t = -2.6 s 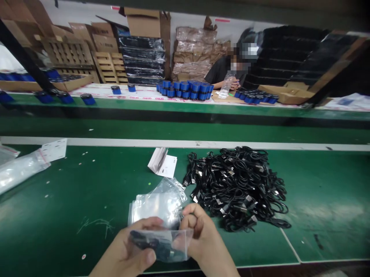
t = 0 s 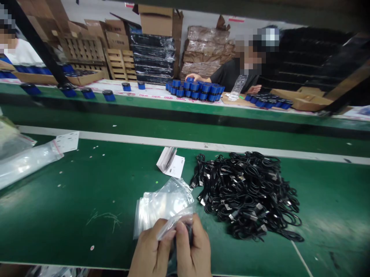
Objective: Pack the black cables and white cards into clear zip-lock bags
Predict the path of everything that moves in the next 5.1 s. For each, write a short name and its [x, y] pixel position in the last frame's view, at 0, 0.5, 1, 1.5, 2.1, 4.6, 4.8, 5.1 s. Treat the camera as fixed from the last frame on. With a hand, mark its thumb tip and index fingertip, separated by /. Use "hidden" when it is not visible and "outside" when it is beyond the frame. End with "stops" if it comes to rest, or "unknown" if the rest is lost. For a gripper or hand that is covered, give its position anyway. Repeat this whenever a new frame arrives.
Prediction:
clear zip-lock bag with cable and card: [174, 235] [169, 240] [169, 244] [171, 249] [167, 234] hidden hidden hidden
clear zip-lock bag: [171, 199] [171, 199] [171, 199] [171, 199] [171, 199] [158, 231] [155, 240] [154, 224]
left hand: [173, 227]/[182, 234] [166, 214]/[170, 218] [167, 221]/[173, 232] [172, 221]/[174, 225] [172, 216]/[173, 216] [150, 232]/[162, 228] unknown
right hand: [179, 222]/[175, 233] [175, 218]/[171, 231] [175, 225]/[164, 241] [180, 215]/[175, 217] [178, 217]/[179, 219] [185, 226]/[180, 210] [177, 228]/[176, 246] [169, 231]/[172, 243]

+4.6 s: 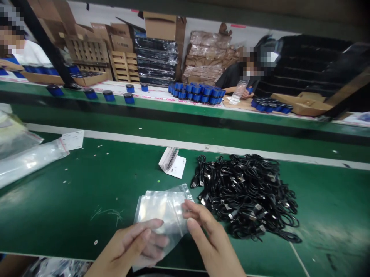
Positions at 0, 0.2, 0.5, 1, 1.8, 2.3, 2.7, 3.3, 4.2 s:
clear zip-lock bag: [161, 227] [158, 235] [156, 220] [157, 216] [154, 221] [157, 207] [155, 209] [142, 196] [148, 201]
white printed card: [178, 167] [178, 167] [178, 167] [178, 167] [178, 167] [173, 167] [175, 166] [162, 233] [162, 227]
right hand: [186, 223]/[182, 208] [178, 224]/[178, 242] [170, 228]/[173, 240] [154, 244]/[173, 246] [182, 218]/[177, 231] [167, 162]/[174, 170] [170, 161]/[170, 166] [178, 230]/[179, 247] [179, 237]/[168, 241]

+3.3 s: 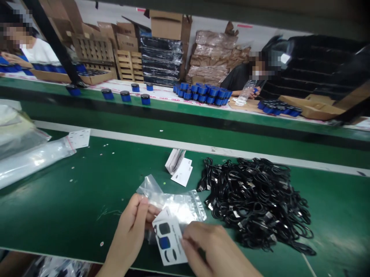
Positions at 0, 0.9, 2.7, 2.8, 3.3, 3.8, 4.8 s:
clear zip-lock bag: [151, 200] [156, 205] [168, 216] [165, 214] [166, 210] [163, 210] [173, 229]
white printed card: [170, 239] [171, 234] [166, 212] [164, 210] [165, 205] [163, 204] hidden
coiled black USB cable: hidden hidden hidden hidden hidden [195, 232] [179, 227]
left hand: [151, 197]/[152, 214] [149, 207]/[147, 219] [177, 232]/[176, 243] [177, 228]/[175, 239] [178, 223]/[175, 236] [175, 221]/[177, 231] [177, 234]/[185, 240]
right hand: [186, 236]/[188, 254] [190, 246]/[179, 249] [193, 223]/[185, 212] [232, 205]/[223, 195] [250, 172]/[249, 176] [210, 226]/[207, 238] [195, 227]/[188, 224]

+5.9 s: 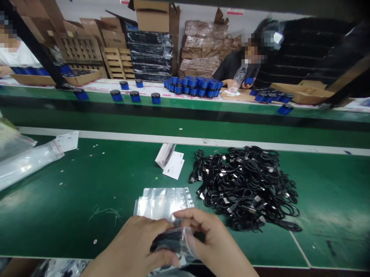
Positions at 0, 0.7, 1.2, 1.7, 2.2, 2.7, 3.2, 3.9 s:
clear zip-lock bag: [173, 246] [167, 237] [166, 240] [173, 242] [175, 246] [168, 246] [168, 245] [169, 248]
white printed card: hidden [167, 247] [168, 247] [179, 246] [182, 249] [167, 256] [172, 252] [173, 253]
coiled black USB cable: [168, 242] [159, 221] [160, 225] [165, 242] [166, 246] [163, 239] [159, 247] [160, 249]
left hand: [174, 249]/[171, 233] [163, 206]/[164, 213] [163, 210]/[162, 217] [164, 215]/[165, 228] [168, 215]/[169, 233] [158, 211]/[163, 219] [168, 213]/[169, 225] [165, 222]/[169, 231]
right hand: [181, 233]/[173, 220] [172, 215]/[171, 227] [174, 209]/[171, 222] [179, 216]/[177, 225] [183, 214]/[188, 230] [169, 222]/[166, 228] [174, 217]/[174, 229] [177, 220]/[181, 234]

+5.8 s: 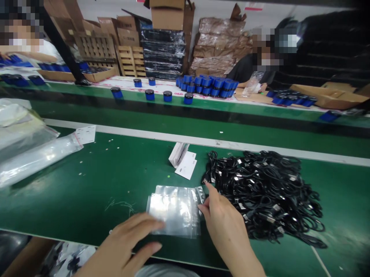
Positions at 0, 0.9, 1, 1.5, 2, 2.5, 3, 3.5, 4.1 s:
clear zip-lock bag: [176, 211] [171, 213] [171, 213] [173, 214] [171, 213] [169, 213] [166, 200] [162, 190] [139, 172]
white printed card: [186, 168] [186, 168] [186, 168] [186, 168] [186, 168] [186, 168] [186, 168] [189, 173] [157, 234]
left hand: [161, 233]/[170, 216] [167, 194]/[159, 200] [165, 194]/[158, 196] [181, 215]/[174, 224] [177, 215]/[176, 227] [171, 217]/[166, 237] [166, 209]/[161, 228] [162, 198]/[164, 212] [141, 191]/[143, 207]
right hand: [206, 203]/[204, 186] [198, 207]/[191, 189] [194, 208]/[190, 191] [181, 219]/[189, 203] [183, 215]/[176, 217] [185, 215]/[179, 227] [180, 180]/[191, 163] [200, 183]/[199, 167] [162, 247]/[167, 215]

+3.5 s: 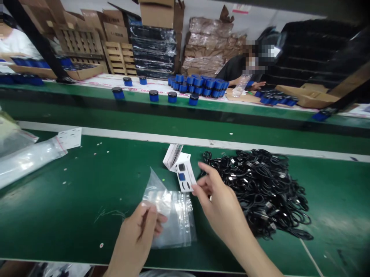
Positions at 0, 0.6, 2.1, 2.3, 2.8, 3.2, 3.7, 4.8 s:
clear zip-lock bag: [157, 196] [132, 179] [152, 221] [152, 216] [155, 210] [155, 210] [160, 209] [180, 247]
white printed card: [186, 176] [154, 244] [148, 221] [149, 214] [152, 208] [152, 207] [155, 203] hidden
coiled black USB cable: hidden hidden hidden hidden [234, 175] [181, 231] [186, 232] [178, 242]
left hand: [157, 205]/[160, 219] [135, 199]/[137, 217] [167, 240]/[168, 258] [169, 229]/[168, 249] [171, 222]/[169, 242] [169, 222]/[171, 237] [169, 234]/[173, 243] [186, 257]/[183, 236]
right hand: [197, 186]/[195, 170] [159, 258]/[164, 223] [174, 236]/[169, 242] [214, 196]/[204, 186] [231, 171]/[236, 180] [183, 227]/[188, 256] [190, 264]/[173, 227] [182, 239]/[196, 251]

